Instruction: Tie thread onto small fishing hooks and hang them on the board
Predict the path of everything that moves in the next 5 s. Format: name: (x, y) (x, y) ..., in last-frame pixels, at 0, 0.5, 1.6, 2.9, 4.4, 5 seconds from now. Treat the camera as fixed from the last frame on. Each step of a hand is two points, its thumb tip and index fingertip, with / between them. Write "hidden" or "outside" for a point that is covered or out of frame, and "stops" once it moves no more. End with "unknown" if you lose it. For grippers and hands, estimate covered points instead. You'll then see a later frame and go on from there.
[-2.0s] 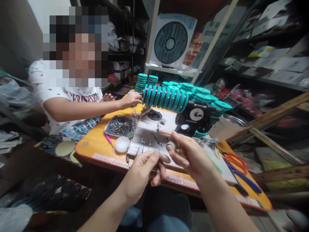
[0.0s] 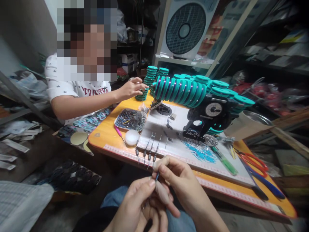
left hand: (155, 178)/(170, 198) (154, 178)/(169, 200) (173, 140)/(181, 150) (164, 159)/(167, 173) (179, 134)/(190, 144) (176, 142)/(186, 157)
right hand: (159, 164)/(157, 175) (161, 164)/(159, 171) (193, 137)/(186, 143) (162, 158)/(162, 162) (194, 134)/(187, 138) (177, 117)/(184, 128)

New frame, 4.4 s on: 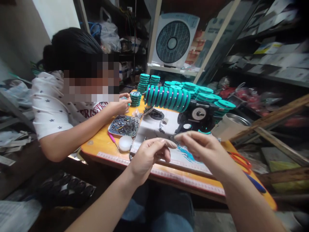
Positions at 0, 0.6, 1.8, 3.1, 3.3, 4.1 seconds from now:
left hand: (166, 138)/(177, 147) (164, 146)/(173, 160) (157, 158)/(156, 160) (162, 178)/(161, 170) (166, 179)/(169, 179) (171, 213)/(173, 226)
right hand: (180, 138)/(175, 142) (165, 123)/(171, 132) (154, 155)/(155, 157) (192, 166)/(160, 158) (200, 183)/(166, 163) (166, 209)/(161, 170)

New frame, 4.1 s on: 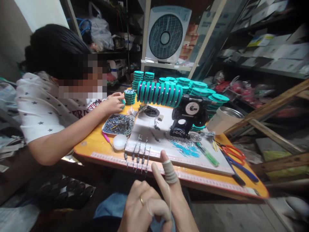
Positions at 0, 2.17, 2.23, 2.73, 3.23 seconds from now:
left hand: (164, 209)/(165, 222) (152, 226)/(157, 228) (152, 224)/(159, 229) (161, 225)/(164, 230) (141, 207)/(155, 174)
right hand: (157, 205)/(152, 167) outside outside outside (179, 194)/(168, 186)

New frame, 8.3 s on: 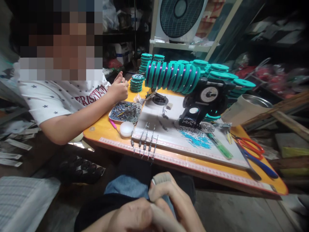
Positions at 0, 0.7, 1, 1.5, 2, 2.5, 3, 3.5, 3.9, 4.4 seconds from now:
thin fishing line rig with dark beads and sinker: hidden hidden hidden hidden (167, 133) (153, 165) (149, 197) (139, 222) (137, 225) hidden
left hand: (147, 205)/outside (121, 74)/(130, 65) (120, 66)/(128, 63) (135, 148)/(140, 136) (165, 143)/(175, 140) (152, 171)/(162, 192) (149, 186)/(156, 209) (142, 206)/outside (140, 209)/outside (159, 167)/(171, 159)
right hand: (158, 204)/(157, 206) (157, 216)/(141, 189) (172, 106)/(167, 100) (171, 99)/(168, 111) (189, 83)/(184, 96) (167, 135)/(151, 143) (161, 149)/(161, 160) (161, 149)/(161, 161) (160, 149)/(160, 162) (165, 153)/(158, 164)

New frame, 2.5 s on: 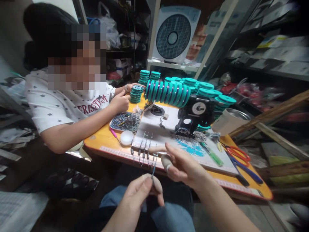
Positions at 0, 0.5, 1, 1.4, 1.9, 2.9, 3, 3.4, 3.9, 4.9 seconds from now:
thin fishing line rig with dark beads and sinker: (154, 170) (150, 202) (141, 227) (140, 229) hidden hidden hidden (151, 204) (144, 199) (141, 203)
left hand: (153, 176)/(162, 195) (149, 191)/(156, 213) (142, 212)/outside (141, 216)/outside (158, 171)/(169, 165) (161, 164)/(166, 182) (160, 169)/(167, 188) (155, 184)/(163, 206) (143, 200)/(153, 214) (141, 205)/(154, 228)
right hand: (165, 142)/(151, 149) (160, 156)/(160, 166) (160, 155)/(160, 167) (159, 155)/(160, 167) (164, 157)/(157, 169) (167, 132)/(177, 148) (168, 131)/(178, 146) (168, 136)/(175, 149) (158, 164)/(148, 166) (144, 192)/(142, 198)

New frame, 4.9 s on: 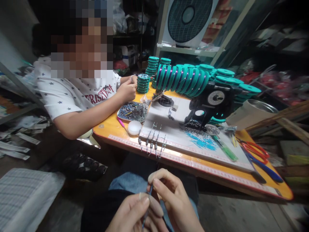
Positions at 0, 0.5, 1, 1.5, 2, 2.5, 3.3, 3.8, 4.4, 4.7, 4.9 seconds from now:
thin fishing line rig with dark beads and sinker: (150, 191) (154, 182) (159, 183) (163, 184) (161, 183) (161, 187) hidden hidden (161, 180) stops
left hand: (150, 193)/(162, 215) (169, 138)/(177, 147) (174, 144)/(176, 159) (168, 163)/(182, 178) (165, 169)/(171, 184) (163, 167)/(174, 181) (177, 141)/(188, 157) (171, 163)/(181, 182) (169, 162)/(171, 169) (167, 164)/(164, 171) (166, 163)/(168, 170)
right hand: (153, 181)/(150, 186) (176, 174)/(172, 169) (180, 120)/(181, 136) (183, 121)/(186, 136) (183, 120)/(186, 135) (184, 121)/(184, 135) (184, 119)/(189, 133) (182, 119)/(189, 131) (183, 119)/(188, 132) (185, 119)/(191, 132) (185, 120)/(191, 132)

